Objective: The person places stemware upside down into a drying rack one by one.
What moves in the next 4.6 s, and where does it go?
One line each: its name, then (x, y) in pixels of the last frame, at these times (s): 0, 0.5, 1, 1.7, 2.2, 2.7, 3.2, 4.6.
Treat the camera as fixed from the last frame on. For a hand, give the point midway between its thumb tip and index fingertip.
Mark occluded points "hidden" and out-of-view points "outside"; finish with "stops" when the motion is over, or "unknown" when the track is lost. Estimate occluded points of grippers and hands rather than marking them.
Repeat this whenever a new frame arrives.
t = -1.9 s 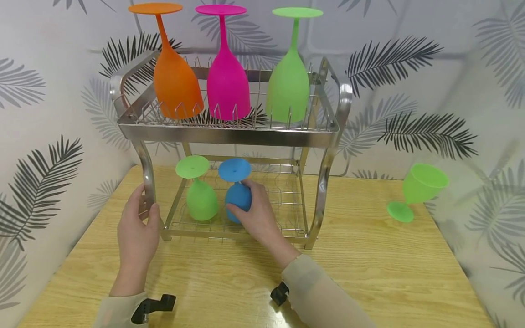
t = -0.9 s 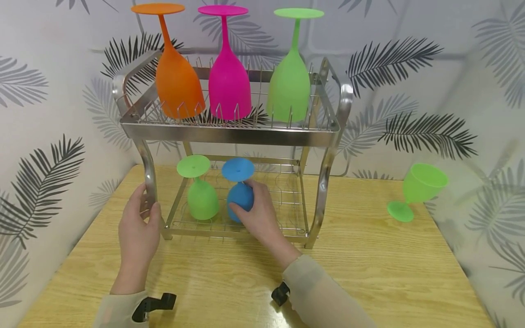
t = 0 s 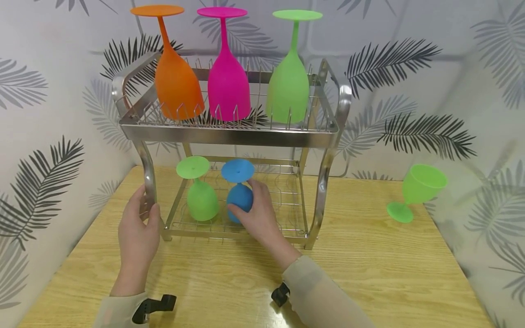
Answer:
left hand: (163, 193) (163, 193) (161, 191) (174, 189) (206, 193) (234, 197) (254, 198) (291, 202)
right hand: (241, 188) (245, 189) (250, 192) (262, 199) (277, 209) (296, 215) (318, 212) (386, 197)

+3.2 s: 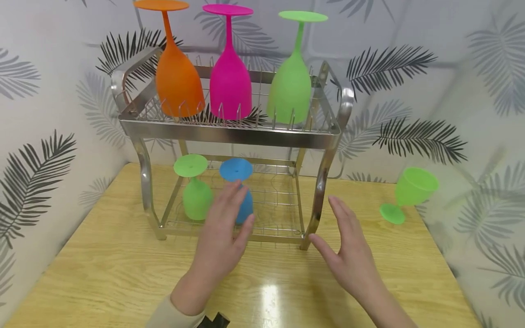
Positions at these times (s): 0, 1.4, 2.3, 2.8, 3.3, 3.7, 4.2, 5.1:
left hand: (254, 198) (289, 202) (304, 203) (309, 203) (310, 203) (312, 203) (312, 204) (315, 207)
right hand: (316, 213) (381, 199) (407, 195) (415, 194) (417, 191) (416, 188) (413, 185) (413, 179)

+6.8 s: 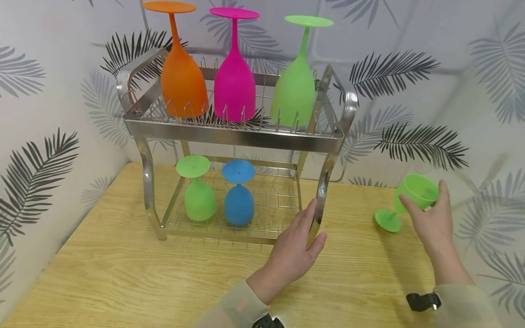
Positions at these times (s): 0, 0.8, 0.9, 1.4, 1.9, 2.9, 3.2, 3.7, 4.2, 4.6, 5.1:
green plastic wine glass: (409, 200) (401, 198) (400, 197) (398, 200) (395, 203) (395, 210) (391, 212) (385, 213) (378, 213) (372, 212) (363, 212)
right hand: (413, 185) (406, 185) (405, 185) (404, 187) (404, 190) (411, 197) (408, 198) (398, 198) (391, 198) (387, 196) (380, 197)

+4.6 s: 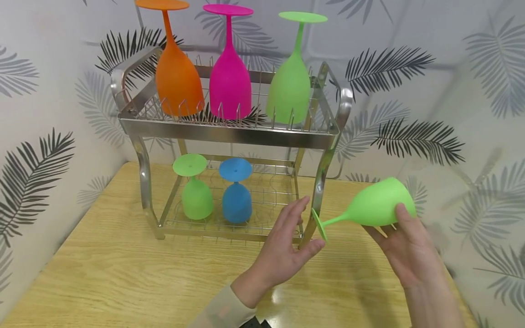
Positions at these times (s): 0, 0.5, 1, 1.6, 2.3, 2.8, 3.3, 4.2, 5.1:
green plastic wine glass: (368, 208) (360, 208) (355, 209) (350, 209) (342, 209) (335, 216) (326, 225) (312, 232) (306, 235)
left hand: (314, 212) (312, 215) (310, 213) (309, 213) (303, 208) (299, 208) (294, 210) (286, 212) (286, 215)
right hand: (383, 192) (377, 194) (372, 196) (368, 197) (367, 197) (378, 199) (361, 205) (317, 226) (302, 231)

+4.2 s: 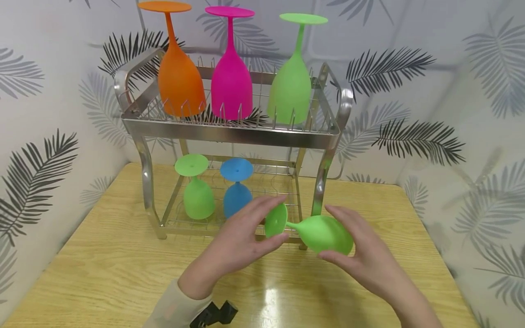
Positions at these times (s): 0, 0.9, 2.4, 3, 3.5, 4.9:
green plastic wine glass: (313, 231) (307, 234) (295, 242) (288, 238) (284, 227) (281, 205)
left hand: (287, 212) (287, 215) (284, 214) (271, 210) (256, 206) (222, 206)
right hand: (318, 226) (303, 231) (290, 237) (282, 234) (279, 222) (278, 200)

